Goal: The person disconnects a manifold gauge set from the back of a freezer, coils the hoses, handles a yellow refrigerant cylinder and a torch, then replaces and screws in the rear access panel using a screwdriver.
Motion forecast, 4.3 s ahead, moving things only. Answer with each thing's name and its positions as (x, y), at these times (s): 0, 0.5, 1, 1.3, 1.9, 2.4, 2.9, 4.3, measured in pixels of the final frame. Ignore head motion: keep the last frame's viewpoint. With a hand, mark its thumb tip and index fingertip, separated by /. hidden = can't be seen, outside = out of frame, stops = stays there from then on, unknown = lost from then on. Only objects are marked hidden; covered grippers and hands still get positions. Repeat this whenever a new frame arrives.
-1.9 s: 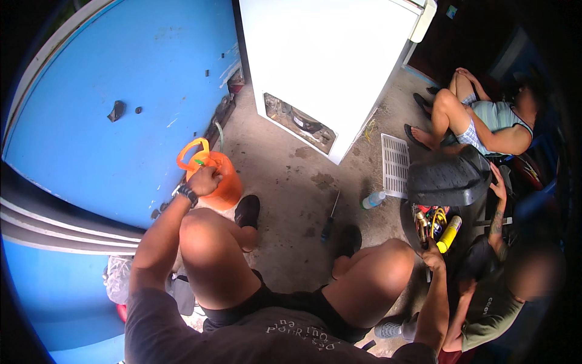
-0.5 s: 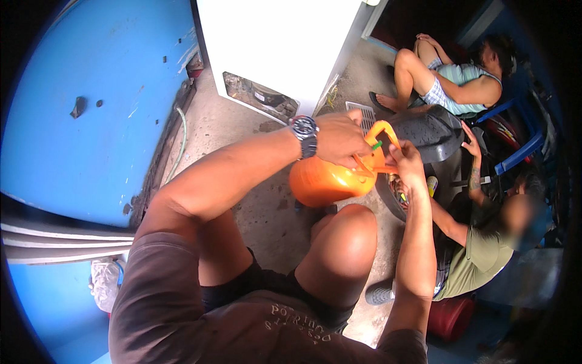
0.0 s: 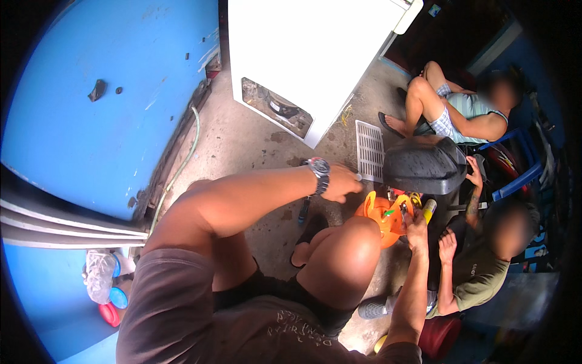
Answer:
orange refrigerant cylinder: (382, 219) (394, 242) (400, 246) (393, 245) (360, 187) hidden hidden hidden
white slotted access panel: (369, 151) (369, 151) (369, 151) (369, 151) (369, 151) hidden hidden (381, 183)
left hand: (340, 202)/(353, 191) (287, 193)/(289, 184) (260, 162)/(260, 152) (248, 144)/(244, 143) (286, 119)/(286, 116) (289, 124)/(290, 121) (289, 125)/(292, 120) (251, 159)/(252, 159)
right hand: (406, 214)/(408, 212) (414, 245)/(414, 244) (415, 253)/(415, 255) (413, 275)/(413, 282) (327, 168)/(330, 161) (340, 127)/(341, 128) (340, 125)/(341, 126) (360, 180)/(370, 176)

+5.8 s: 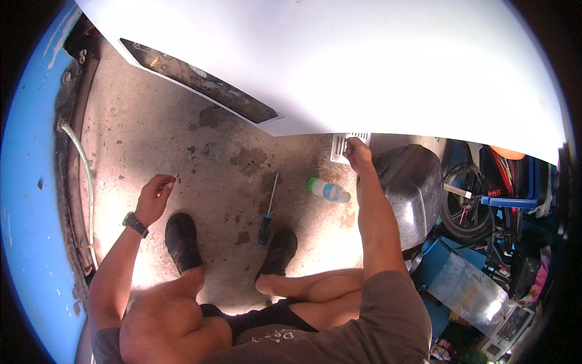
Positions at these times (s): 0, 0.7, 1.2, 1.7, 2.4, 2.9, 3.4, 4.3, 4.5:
white slotted access panel: (348, 147) (354, 148) (354, 148) (386, 145) (469, 223) (232, 213) (160, 121) (164, 112) (163, 111)
right hand: (349, 137)/(346, 140) (332, 149)/(348, 147) (332, 147)/(345, 149) (395, 141)/(401, 143) (510, 276)/(514, 264) (330, 272)/(328, 269) (231, 181)/(227, 169) (228, 165)/(230, 154) (226, 163)/(226, 151)

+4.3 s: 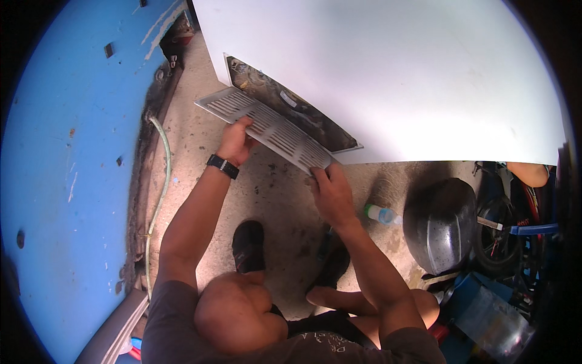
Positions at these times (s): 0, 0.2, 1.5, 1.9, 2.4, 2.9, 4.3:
white slotted access panel: (267, 128) (266, 127) (286, 104) stops
blue and black screwdriver: (326, 237) (326, 237) (326, 237) (326, 237) (328, 232) (325, 220) (335, 221)
left hand: (250, 119)/(253, 113) (248, 118)/(252, 112) (320, 118)/(316, 119) (318, 124)/(328, 131) (340, 149)/(343, 150) (345, 148)/(352, 152) (352, 147)/(354, 152)
right hand: (313, 181)/(316, 172) (312, 179)/(313, 168) (325, 162)/(322, 150) (316, 149)/(316, 131) (321, 240)/(336, 235) (317, 227)/(317, 223) (331, 229)/(328, 218)

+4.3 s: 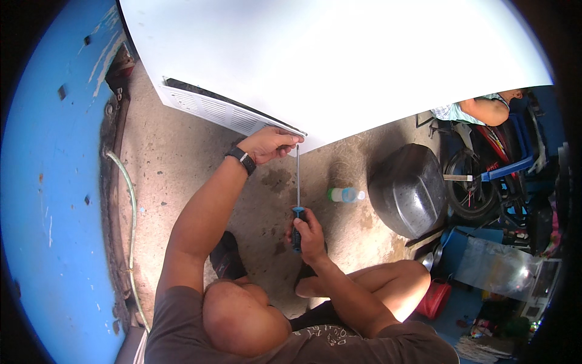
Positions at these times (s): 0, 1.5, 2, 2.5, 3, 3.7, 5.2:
blue and black screwdriver: (298, 210) (295, 208) (277, 201) (278, 199) (284, 199) stops
left hand: (298, 137)/(301, 142) (301, 133)/(297, 145) (298, 137)/(304, 145) (302, 136)/(308, 143) (301, 136)/(308, 144) (300, 142)/(307, 145) (300, 151)/(300, 156)
right hand: (297, 219)/(292, 210) (295, 214)/(288, 210) (284, 202)/(276, 205) (284, 199)/(276, 201) (293, 199)/(278, 200) (291, 197)/(278, 197) (288, 197)/(277, 198)

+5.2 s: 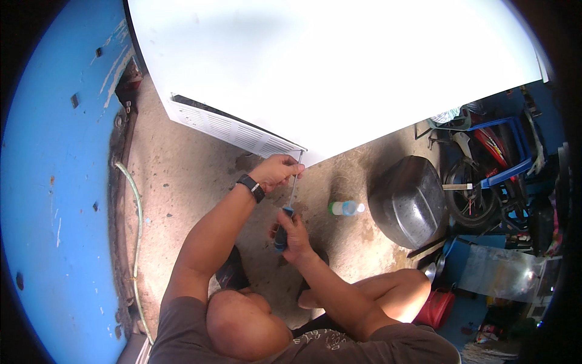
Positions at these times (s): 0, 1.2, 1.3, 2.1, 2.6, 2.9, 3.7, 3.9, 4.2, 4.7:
blue and black screwdriver: (288, 210) (283, 209) (284, 209) (287, 210) (288, 208) (288, 207) (223, 203) (200, 188) (198, 185) (195, 183)
left hand: (301, 166)/(301, 170) (304, 161)/(301, 165) (303, 160)/(301, 165) (266, 166)/(270, 162) (238, 168)/(242, 163) (228, 164)/(236, 163) (193, 128)/(199, 126) (179, 119)/(187, 119) (174, 119)/(182, 117) (173, 116)/(181, 115)
right hand: (289, 209)/(279, 211) (291, 209)/(275, 207) (288, 208)/(273, 207) (291, 211)/(279, 213) (288, 206)/(279, 206) (296, 205)/(280, 200) (222, 208)/(219, 198) (198, 193)/(195, 183) (196, 189)/(194, 179) (199, 181)/(192, 177)

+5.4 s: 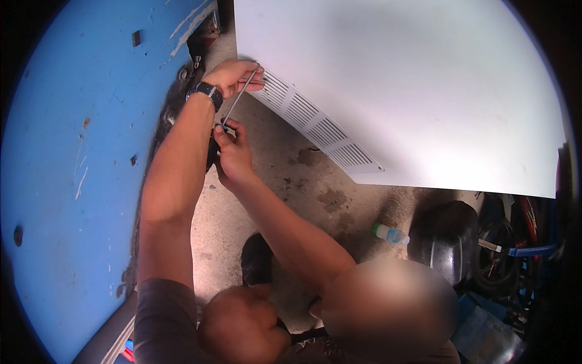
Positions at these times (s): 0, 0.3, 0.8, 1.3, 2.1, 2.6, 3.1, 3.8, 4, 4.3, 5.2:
blue and black screwdriver: (224, 125) (217, 120) (209, 116) (221, 126) (233, 131) (222, 122) (223, 113) (225, 117) (225, 114) (223, 115) (217, 119)
left hand: (257, 64)/(261, 72) (258, 62)/(261, 71) (202, 98)/(203, 104) (201, 133)/(207, 133) (256, 62)/(257, 65) (254, 62)/(257, 67) (259, 62)/(258, 65) (258, 64)/(257, 64) (260, 61)/(260, 63) (258, 62)/(258, 63) (187, 138)/(204, 143)
right hand: (218, 127)/(223, 122) (211, 120)/(216, 118) (213, 115)/(214, 107) (224, 125)/(226, 115) (231, 132)/(233, 120) (220, 126)/(222, 112) (208, 121)/(214, 103) (206, 117)/(217, 96) (210, 111)/(217, 93) (211, 106)/(215, 92) (229, 101)/(221, 98)

